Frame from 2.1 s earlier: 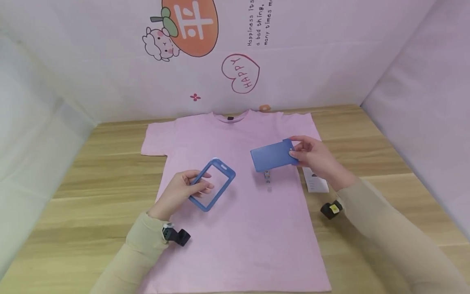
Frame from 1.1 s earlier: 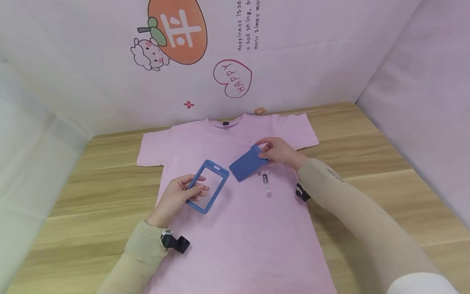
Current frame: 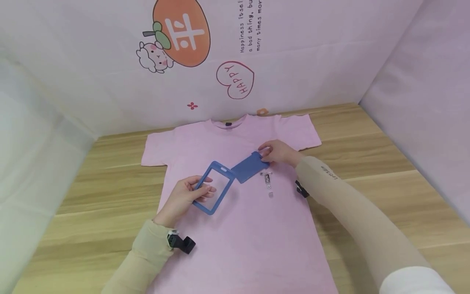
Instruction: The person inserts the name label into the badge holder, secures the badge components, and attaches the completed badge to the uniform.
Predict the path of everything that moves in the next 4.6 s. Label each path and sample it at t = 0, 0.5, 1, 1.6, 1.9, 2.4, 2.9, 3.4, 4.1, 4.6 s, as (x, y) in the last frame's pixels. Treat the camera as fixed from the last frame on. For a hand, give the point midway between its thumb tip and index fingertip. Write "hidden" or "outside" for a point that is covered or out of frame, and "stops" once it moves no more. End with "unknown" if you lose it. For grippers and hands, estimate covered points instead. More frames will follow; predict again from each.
blue badge holder frame with clear window: (213, 188) (216, 188) (220, 188) (225, 189) (228, 187) (230, 188) (232, 189) (232, 190) stops
left hand: (215, 184) (218, 184) (222, 184) (228, 185) (230, 184) (233, 186) (235, 187) stops
right hand: (265, 155) (267, 154) (271, 152) (285, 148) (297, 150) (316, 155) (319, 164) (317, 168) stops

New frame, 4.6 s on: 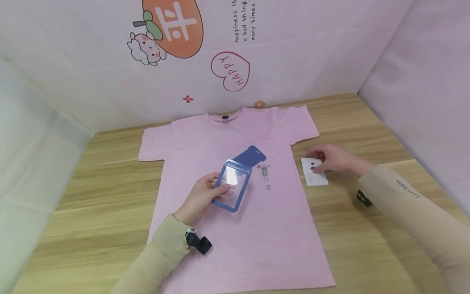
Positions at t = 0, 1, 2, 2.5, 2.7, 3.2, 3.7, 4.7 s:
white printed ID card: (314, 171) (313, 172) (310, 164) (300, 158) (296, 159) (278, 165) (263, 166) (247, 169)
right hand: (315, 164) (317, 161) (316, 150) (310, 144) (306, 147) (290, 151) (277, 152) (273, 149)

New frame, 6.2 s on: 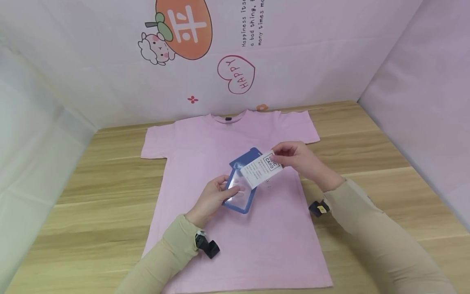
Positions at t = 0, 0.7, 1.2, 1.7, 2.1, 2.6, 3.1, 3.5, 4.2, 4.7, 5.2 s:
white printed ID card: (261, 169) (261, 174) (255, 179) (249, 185) (247, 189) (243, 189) (244, 189) (244, 190) (244, 190) (245, 190) (240, 189)
left hand: (244, 186) (242, 181) (241, 180) (239, 176) (237, 176) (238, 178) (240, 178) (243, 181) (246, 185) (246, 184) (241, 183)
right hand: (276, 157) (272, 161) (266, 164) (259, 169) (253, 173) (251, 174) (250, 173) (249, 173) (252, 166) (254, 169) (259, 157)

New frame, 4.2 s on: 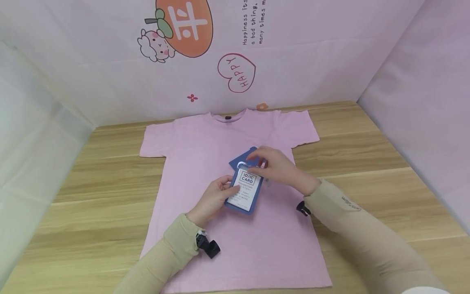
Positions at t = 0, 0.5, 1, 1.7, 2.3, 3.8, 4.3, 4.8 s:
blue badge holder frame with clear window: (244, 188) (245, 187) (240, 186) (235, 186) stops
solid blue badge back plate: (246, 159) (246, 159) (246, 159) (246, 159) (246, 159) (248, 159) (249, 157) (252, 150)
white printed ID card: (244, 189) (245, 189) (240, 188) (235, 188) stops
left hand: (246, 184) (246, 184) (241, 183) (237, 183) stops
right hand: (252, 166) (254, 169) (260, 157) (267, 145) (262, 152) (260, 155) (260, 149) (263, 140)

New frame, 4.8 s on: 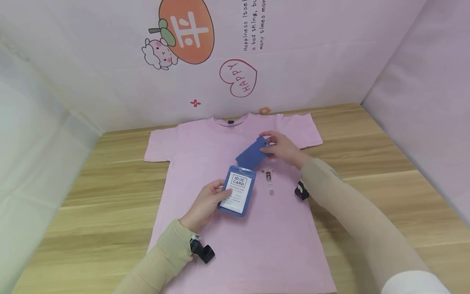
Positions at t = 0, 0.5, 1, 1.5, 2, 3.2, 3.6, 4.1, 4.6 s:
blue badge holder frame with clear window: (237, 190) (238, 191) (239, 192) (240, 193) (241, 193) (242, 196) stops
solid blue badge back plate: (253, 154) (259, 147) (256, 156) (254, 161) (256, 163) stops
right hand: (265, 143) (273, 134) (270, 139) (265, 145) stops

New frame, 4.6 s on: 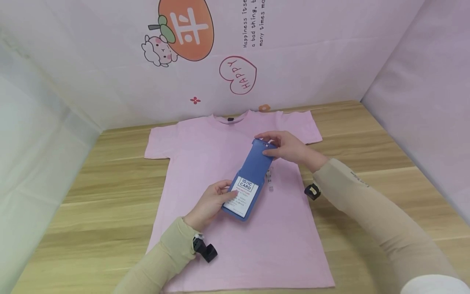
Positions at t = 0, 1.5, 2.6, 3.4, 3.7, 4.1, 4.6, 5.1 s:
blue badge holder frame with clear window: (242, 195) (242, 193) (234, 177) (236, 177) stops
solid blue badge back plate: (257, 162) (251, 172) (252, 165) (251, 169) (250, 169) (248, 173) (245, 175) (244, 177)
white printed ID card: (241, 197) (239, 200) (228, 181) (227, 183) (226, 184) (225, 185) stops
left hand: (244, 189) (243, 189) (227, 175) (228, 176) stops
right hand: (264, 145) (259, 156) (267, 149) (266, 153) (265, 154) (262, 158) (260, 162) (259, 163)

